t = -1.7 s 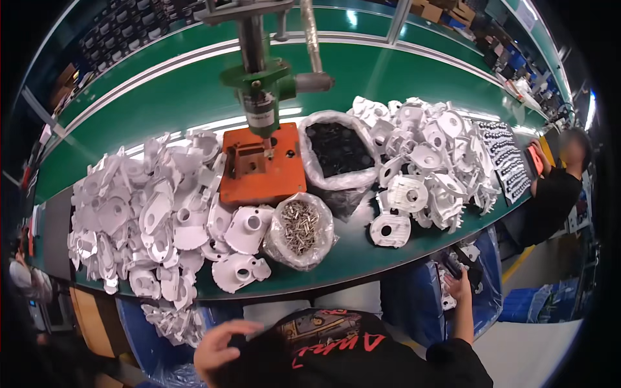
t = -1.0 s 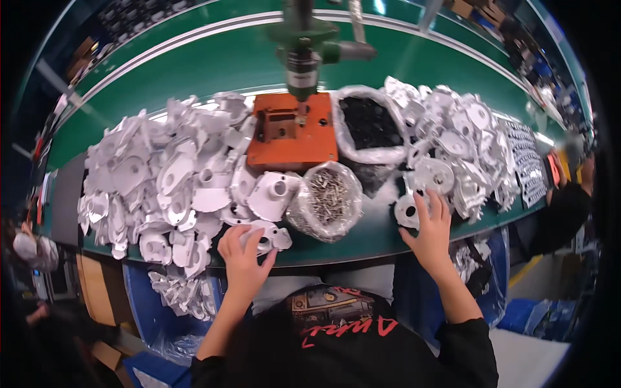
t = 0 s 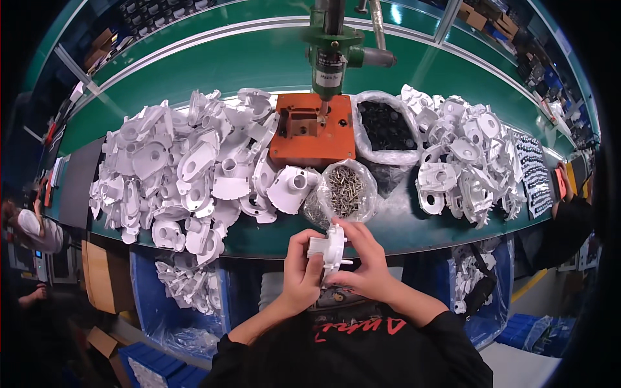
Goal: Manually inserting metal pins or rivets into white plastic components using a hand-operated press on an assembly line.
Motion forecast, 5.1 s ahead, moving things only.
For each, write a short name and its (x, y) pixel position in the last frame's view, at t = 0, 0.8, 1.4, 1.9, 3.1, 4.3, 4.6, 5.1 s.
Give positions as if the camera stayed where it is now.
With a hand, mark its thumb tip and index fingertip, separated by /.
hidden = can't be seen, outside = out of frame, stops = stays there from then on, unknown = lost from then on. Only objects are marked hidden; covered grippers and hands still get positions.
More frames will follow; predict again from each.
white plastic housing with tube: (323, 248) (331, 134) (314, 115) (305, 120) stops
white plastic cover plate: (336, 249) (343, 142) (325, 121) (322, 132) stops
small black plastic piece: hidden hidden (375, 120) (322, 124) stops
metal pin: hidden hidden hidden hidden hidden (350, 169) (345, 130) (332, 119)
left hand: (318, 252)/(317, 234) (315, 155)/(317, 142) (300, 130)/(303, 123) (305, 144)/(306, 133) (310, 146)/(308, 137) stops
right hand: (318, 284)/(335, 217) (379, 139)/(381, 125) (374, 121)/(374, 118) (328, 125)/(328, 119) (347, 200)/(347, 193) (362, 159)/(364, 156) (346, 131)/(349, 129) (336, 118)/(336, 118)

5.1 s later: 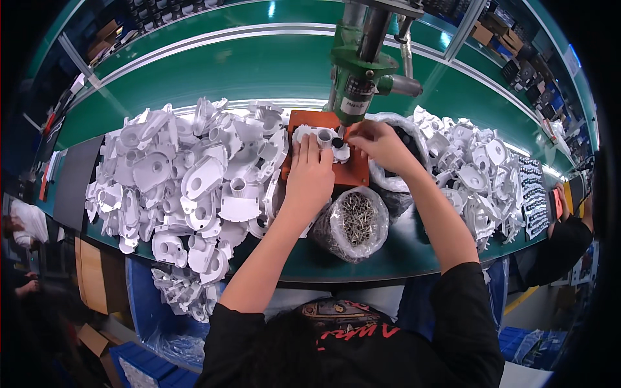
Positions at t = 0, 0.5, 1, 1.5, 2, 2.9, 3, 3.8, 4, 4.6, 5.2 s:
white plastic housing with tube: (320, 140) (324, 140) (320, 139) (322, 134) (320, 135) (335, 122) (304, 126) (368, 134) (348, 103) (340, 43) (340, 43)
white plastic cover plate: (341, 153) (343, 155) (340, 153) (341, 150) (341, 153) (356, 141) (326, 141) (376, 146) (352, 113) (336, 49) (336, 49)
press lever with red knob: (406, 42) (406, 42) (406, 42) (406, 42) (406, 42) (467, 133) (419, 145) (407, 30) stops
white plastic housing with tube: hidden hidden hidden hidden hidden hidden hidden hidden hidden (267, 90) (356, 197)
white plastic cover plate: hidden hidden hidden hidden hidden hidden hidden hidden hidden (420, 115) (383, 175)
left hand: (325, 165)/(322, 154) (325, 164)/(322, 154) (325, 164)/(321, 151) (324, 164)/(321, 155) (335, 163)/(326, 153) (330, 165)/(322, 159) (328, 165)/(320, 160) (327, 159)/(318, 120) (317, 121)/(296, 90) (267, 89)/(258, 88) (335, 170)/(336, 157)
right hand: (351, 138)/(350, 138) (342, 136)/(345, 132) (341, 139)/(344, 134) (349, 159)/(339, 139) (362, 162)/(354, 141) (505, 250)/(492, 236) (451, 274)/(456, 258) (424, 30)/(404, 28) (423, 104)/(426, 95) (412, 117)/(425, 104) (392, 208)/(392, 149)

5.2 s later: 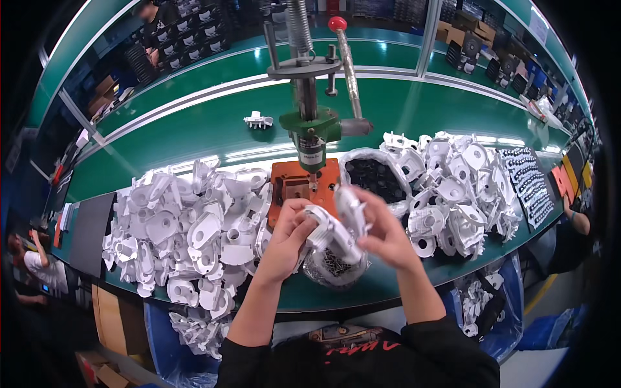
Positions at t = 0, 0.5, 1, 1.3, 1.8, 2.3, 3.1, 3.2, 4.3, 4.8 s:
white plastic housing with tube: (328, 233) (313, 245) (306, 255) (335, 223) (309, 200) (300, 185) stops
white plastic cover plate: (350, 210) (333, 251) (324, 258) (346, 228) (317, 204) (316, 194) stops
left hand: (306, 213)/(307, 201) (310, 227)/(313, 225) (304, 236)/(305, 234) (308, 247)/(300, 229) (301, 216)/(301, 204) (303, 199)/(302, 194) (309, 200)/(305, 196) stops
right hand: (360, 238)/(358, 185) (322, 284)/(322, 253) (320, 285)/(315, 257) (328, 257)/(351, 216) (348, 255)/(346, 241) (370, 191)/(369, 184) (357, 170)/(354, 164) (357, 169)/(356, 165) (318, 182)/(322, 172) (338, 249)/(338, 244)

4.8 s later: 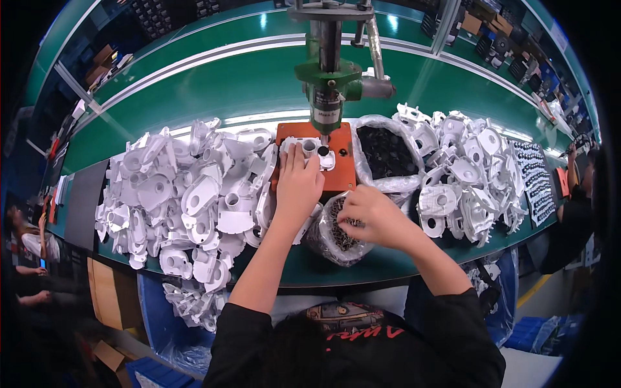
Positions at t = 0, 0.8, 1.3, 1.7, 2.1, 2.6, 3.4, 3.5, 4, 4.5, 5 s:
white plastic housing with tube: (305, 148) (306, 149) (306, 150) (305, 150) (303, 151) (310, 150) (313, 141) (315, 139) (313, 141) stops
metal pin: hidden hidden hidden hidden (344, 200) (332, 144) hidden hidden hidden hidden hidden
left hand: (314, 167)/(310, 161) (315, 170)/(311, 158) (316, 169)/(311, 160) (315, 170)/(310, 160) (314, 169)/(309, 160) (319, 170)/(314, 158) (332, 158)/(328, 146) (333, 158)/(328, 145) (333, 158)/(326, 147) (330, 160)/(326, 146) (328, 164)/(325, 150)
right hand: (345, 221)/(345, 215) (348, 235)/(348, 229) (344, 231)/(346, 226) (346, 231)/(347, 226) (351, 202)/(349, 196) (334, 145)/(334, 145) (346, 137)/(344, 128) (347, 136)/(344, 126) (343, 140)/(342, 132) stops

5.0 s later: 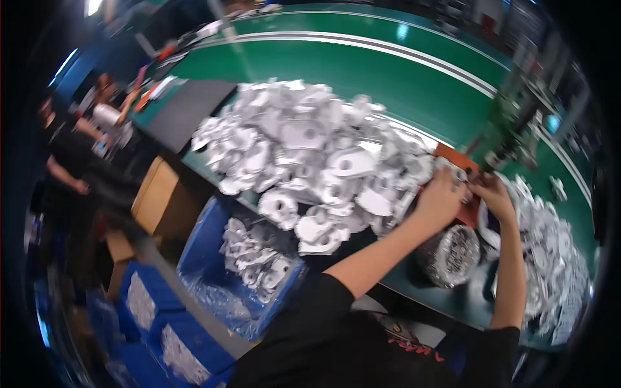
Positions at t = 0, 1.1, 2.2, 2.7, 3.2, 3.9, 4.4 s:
press lever with red knob: hidden (535, 129) (548, 129) (544, 206) (523, 210) (568, 194) (542, 122)
white plastic housing with tube: (451, 173) (468, 167) (471, 170) (473, 175) (475, 176) stops
left hand: (457, 196)/(459, 184) (450, 200)/(452, 190) (448, 198)/(450, 189) (450, 200)/(452, 188) (444, 195)/(444, 187) (447, 197)/(450, 186) (447, 194)/(450, 178)
right hand: (476, 184)/(477, 178) (536, 54)/(531, 51) unknown

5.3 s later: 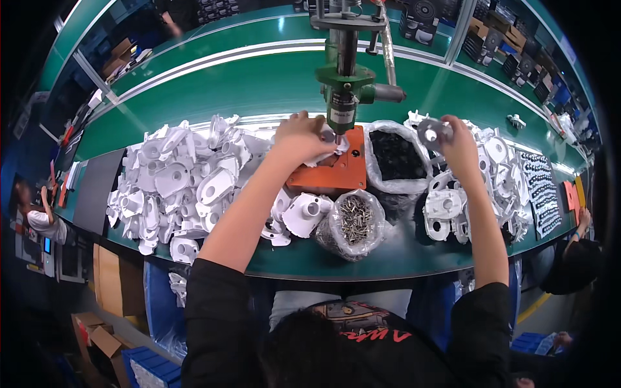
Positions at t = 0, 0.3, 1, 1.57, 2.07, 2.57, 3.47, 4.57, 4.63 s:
white plastic housing with tube: (328, 144) (285, 99) (299, 72) stops
white plastic cover plate: (336, 150) (289, 104) (299, 77) (299, 77) (299, 77) (299, 77) (299, 77) hidden hidden
white plastic housing with tube: (307, 213) (307, 213) (312, 204) (344, 236) (340, 240) (337, 219) (329, 145) (321, 146) (321, 145)
white plastic cover plate: (433, 133) (409, 182) (401, 238) (357, 248) (349, 252) (348, 237) (340, 154) stops
left hand: (330, 146)/(318, 126) (300, 119)/(280, 102) (311, 217)/(311, 201) (333, 245)/(333, 231) (331, 247)/(332, 229) (335, 251)/(329, 221) (325, 161)/(323, 154) (320, 166)/(322, 161) (320, 166)/(321, 162)
right hand: (442, 134)/(445, 120) (418, 181)/(420, 166) (406, 238)/(393, 240) (365, 251)/(357, 241) (356, 259)/(353, 249) (349, 256)/(361, 235) (416, 164)/(420, 155) (377, 154)/(375, 143) (367, 152)/(366, 142)

